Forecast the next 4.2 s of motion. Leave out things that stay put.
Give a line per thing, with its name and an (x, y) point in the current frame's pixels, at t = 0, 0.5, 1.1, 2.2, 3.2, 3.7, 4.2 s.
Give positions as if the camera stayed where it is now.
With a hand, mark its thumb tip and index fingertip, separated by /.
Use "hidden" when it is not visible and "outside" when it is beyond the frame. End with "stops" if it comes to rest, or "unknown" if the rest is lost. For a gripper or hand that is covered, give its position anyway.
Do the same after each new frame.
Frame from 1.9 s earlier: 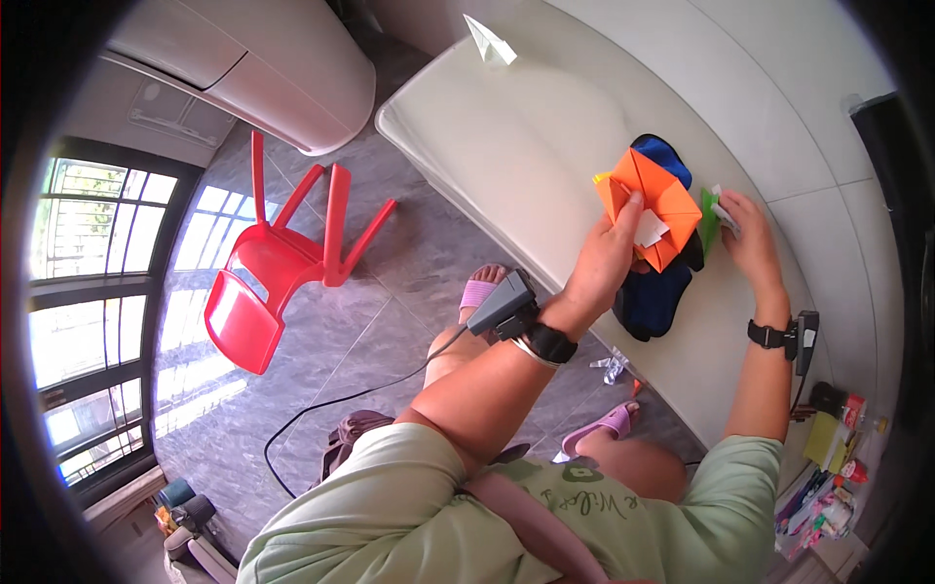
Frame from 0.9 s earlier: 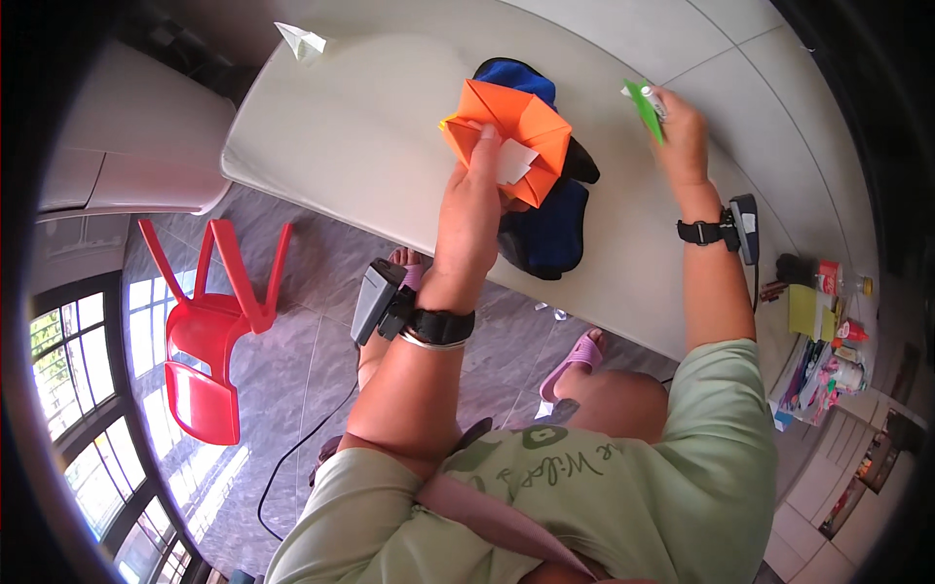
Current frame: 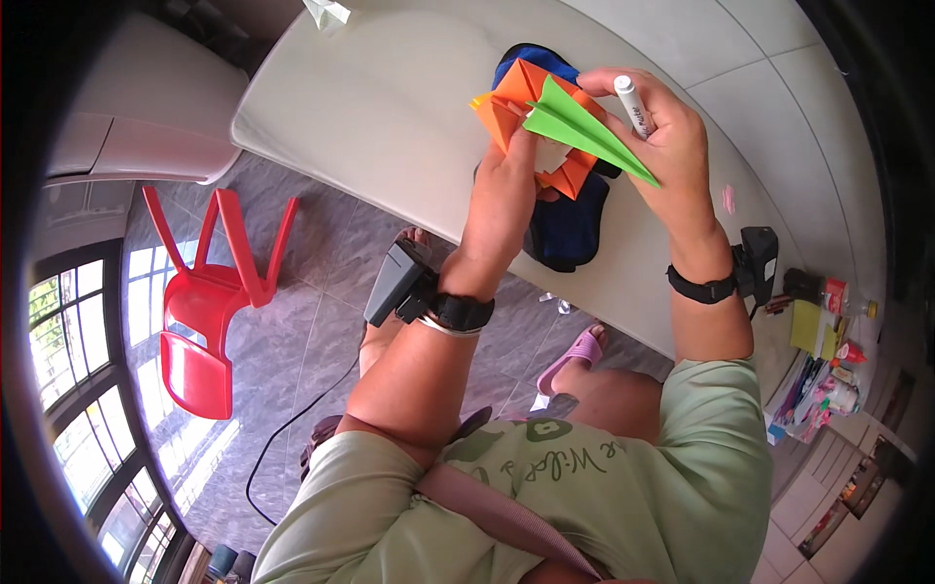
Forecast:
orange origami bowl with yellow paper base: (538, 126) (543, 121) (547, 125) (540, 126) (548, 129) (551, 129) (558, 132)
green paper airplane: (581, 128) (563, 131) (553, 145) (634, 164) stops
white marker pen: (634, 108) (687, 143) (619, 175) (676, 191) (691, 140) (714, 176) (719, 172)
bunch of white paper scraps: (559, 101) (528, 103) (533, 113) (538, 135) (545, 137) (549, 137) (556, 140)
small white paper slip: hidden hidden (680, 156) (680, 156) (700, 154) (709, 153) hidden
right hand: (600, 105)/(589, 85) (649, 105)/(642, 119) (582, 184)/(593, 171) (658, 189)/(660, 185) (686, 153)/(686, 144) (715, 144)/(697, 130) (693, 132)/(673, 129)

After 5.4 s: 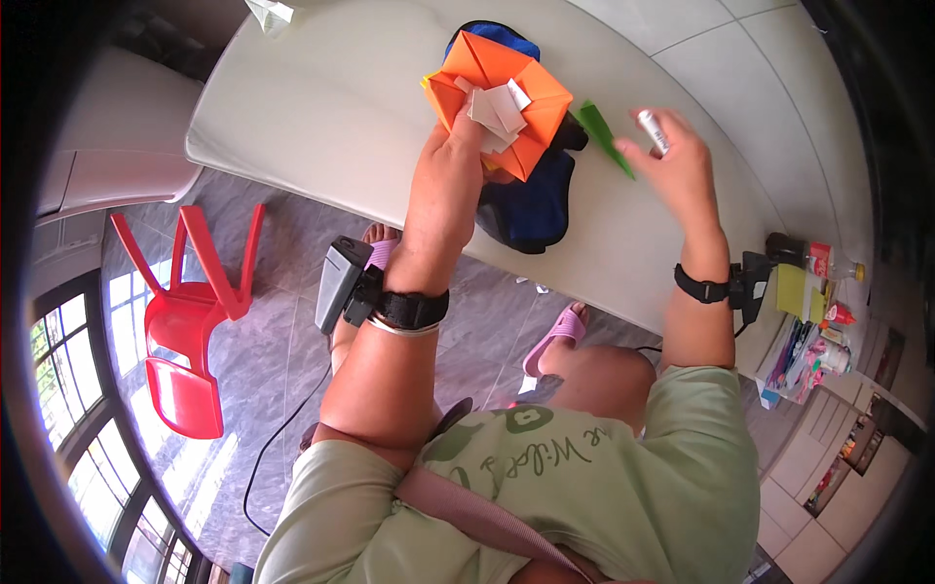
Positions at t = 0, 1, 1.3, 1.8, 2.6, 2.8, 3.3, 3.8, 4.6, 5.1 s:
orange origami bowl with yellow paper base: (498, 102) (452, 84) (290, 103) (224, 134) (520, 116) (608, 159) (729, 175) (742, 161) (738, 177) (738, 177)
green paper airplane: (603, 136) (447, 60) (294, 97) (227, 125) (527, 115) (612, 160) (733, 176) (754, 163) (746, 189) (746, 189)
white marker pen: (654, 133) (469, 89) outside (271, 16) (732, 291) (748, 308) (769, 317) (772, 320) (745, 303) (671, 300)
white paper airplane: (269, 13) (269, 13) (269, 13) (259, 19) (726, 205) (759, 246) (775, 268) (777, 271) (728, 253) (634, 250)
bunch of white paper scraps: (497, 112) (472, 108) (300, 129) (237, 154) (515, 146) (599, 182) (720, 187) (728, 191) (740, 197) (740, 197)
left hand: (463, 108)/(485, 113) (440, 106)/(477, 104) (287, 135)/(323, 110) (229, 163)/(255, 131) (487, 121)/(505, 122) (579, 160)/(586, 162) (715, 177)/(711, 182) (735, 157)/(721, 170) (732, 248)/(699, 210) (626, 222)/(630, 217)
right hand: (622, 137)/(634, 121) (492, 92)/(485, 68) (327, 2)/outside (304, 21)/(317, 10) (694, 252)/(695, 255) (721, 272)/(721, 270) (744, 285)/(739, 283) (746, 288)/(740, 286) (705, 284)/(698, 282) (635, 287)/(627, 277)

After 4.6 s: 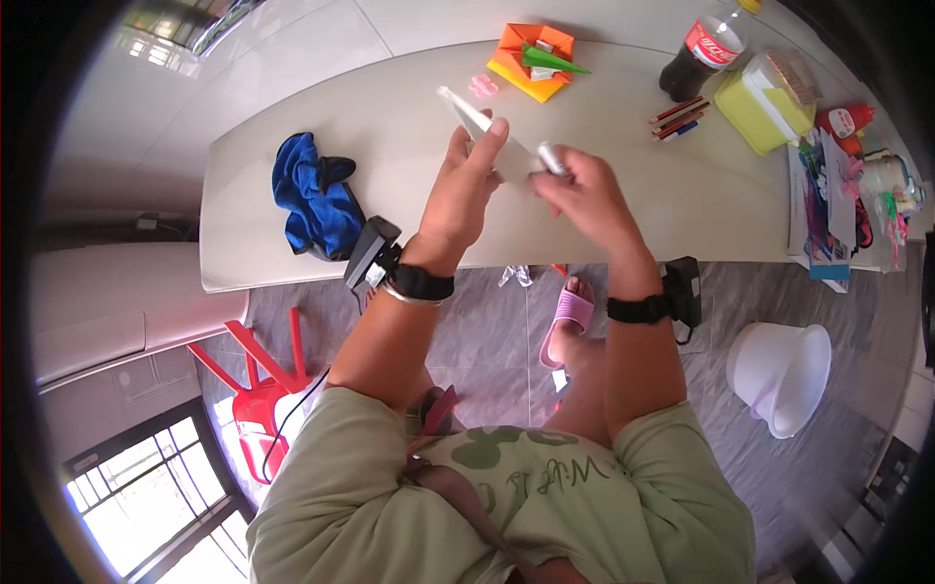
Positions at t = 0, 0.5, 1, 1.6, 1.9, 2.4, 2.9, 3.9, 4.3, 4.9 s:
white marker pen: (554, 161) (417, 224) (415, 182) (701, 142) (684, 135) (641, 132) (641, 132) (641, 132) (641, 132) hidden
white paper airplane: (488, 134) (399, 207) (386, 191) (354, 204) (336, 202) (336, 203) (336, 207) (272, 230) (265, 232) (232, 252)
blue and black cloth: (317, 196) (317, 196) (317, 196) (317, 196) (317, 196) (317, 196) (317, 196) (327, 142) (433, 118) (336, 102)
small pink scrap: (484, 86) (484, 86) (484, 86) (484, 86) (484, 86) (512, 57) (543, 29) hidden hidden hidden
left hand: (492, 126)/(486, 122) (411, 189)/(427, 180) (394, 185)/(417, 187) (366, 199)/(386, 199) (348, 197)/(367, 199) (349, 199)/(367, 201) (350, 201)/(366, 205) (284, 230)/(303, 239) (281, 231)/(302, 240) (250, 244)/(261, 250)
right hand: (533, 179)/(536, 182) (423, 234)/(432, 229) (443, 141)/(436, 163) (692, 143)/(703, 126) (665, 153)/(691, 137) (492, 98)/(485, 84) (550, 43)/(545, 33) (334, 190)/(323, 160) (410, 131)/(415, 98) (313, 117)/(331, 89)

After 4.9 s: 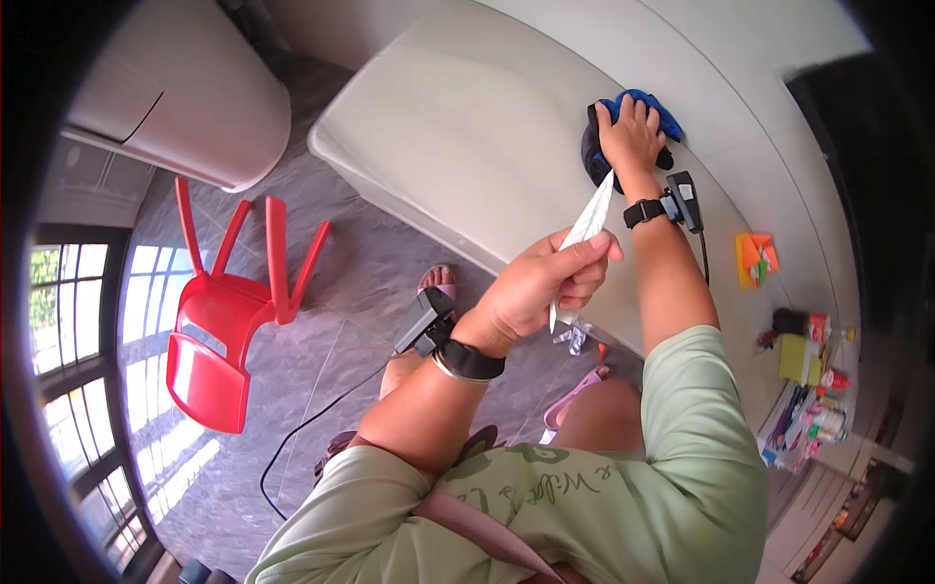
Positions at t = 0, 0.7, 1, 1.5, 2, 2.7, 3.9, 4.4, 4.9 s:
white paper airplane: (587, 231) (497, 205) (459, 196) (372, 196) (515, 246) (481, 208) (543, 198) (558, 198) (539, 191)
blue and black cloth: (631, 131) (501, 40) (481, 31) (343, 120) (438, 173) (689, 283) (758, 126) (740, 127) (618, 2)
right hand: (599, 113)/(625, 108) (458, 38)/(474, 12) (438, 31)/(455, 5) (315, 138)/(315, 107) (420, 190)/(410, 150) (669, 285)/(690, 254) (748, 122)/(743, 94) (737, 128)/(724, 100) (583, 8)/outside

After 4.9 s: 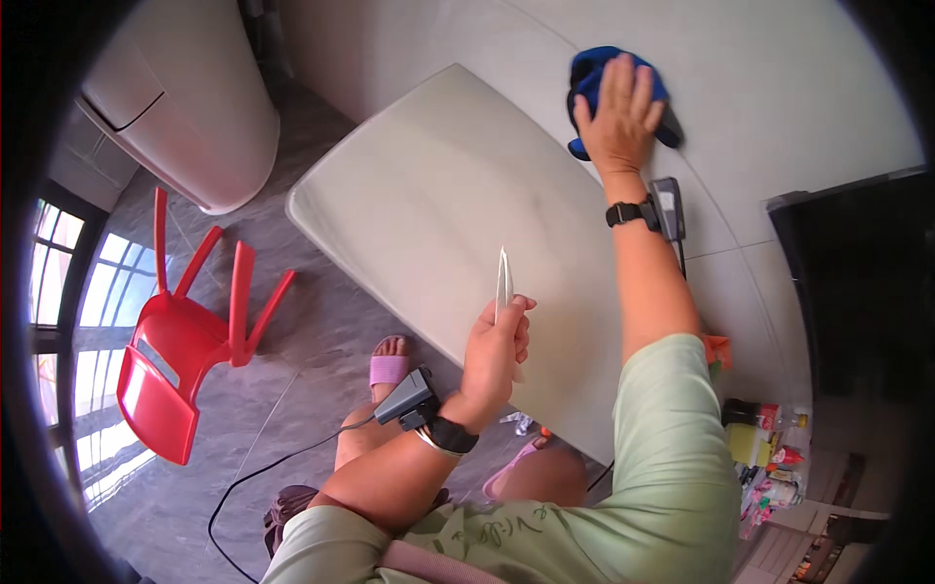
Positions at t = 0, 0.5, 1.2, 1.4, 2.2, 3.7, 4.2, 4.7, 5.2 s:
white paper airplane: (504, 292) (486, 291) (504, 290) (524, 293) hidden (544, 294) (540, 274) (562, 292) (583, 302)
blue and black cloth: (617, 99) (523, 134) (404, 288) (467, 326) (625, 232) (680, 475) (696, 485) (657, 465) (578, 400)
left hand: (517, 302)/(525, 311) (498, 304)/(510, 309) (506, 306)/(517, 304) (530, 318)/(535, 313) unknown
right hand: (581, 101)/(609, 68) (505, 127)/(505, 105) (404, 313)/(378, 298) (471, 362)/(454, 339) (592, 225)/(617, 209) (658, 484)/(676, 469) (692, 473)/(704, 468) (636, 470)/(655, 457) (544, 421)/(553, 400)

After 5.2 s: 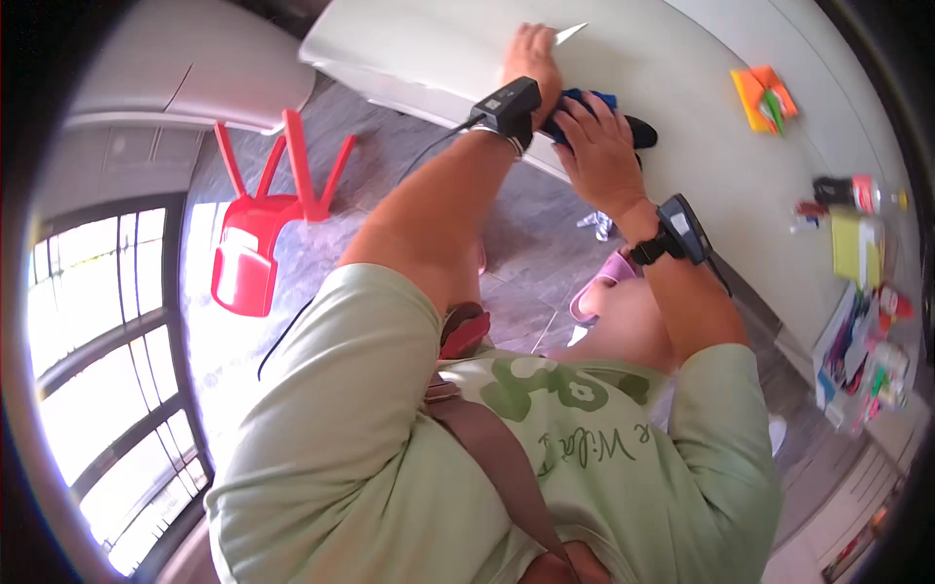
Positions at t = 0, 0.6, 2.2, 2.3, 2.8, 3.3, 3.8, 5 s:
white paper airplane: (565, 35) (346, 81) (448, 79) (435, 82) (430, 74) (454, 80) (430, 89) (447, 102)
blue and black cloth: (587, 120) (445, 73) (656, 102) stops
orange paper scrap: (629, 236) (629, 236) (629, 236) (629, 236) (599, 238) (572, 241) (564, 252) (473, 174)
crumpled silvery-white paper: (596, 223) (596, 223) (596, 223) (596, 223) (582, 242) (570, 259) (558, 275) (499, 241)
left hand: (542, 56)/(548, 33) (359, 77)/(358, 64) (423, 37)/(430, 28) (419, 42)/(425, 33) (433, 44)/(439, 33) (451, 40)/(457, 32) (423, 55)/(434, 47) (463, 43)/(475, 52)
right hand: (560, 152)/(556, 121) (441, 100)/(419, 76) (555, 284)/(557, 263) (592, 260)/(606, 246) (598, 231)/(604, 230) (570, 256)/(572, 252) (563, 249)/(562, 243) (481, 210)/(478, 199)

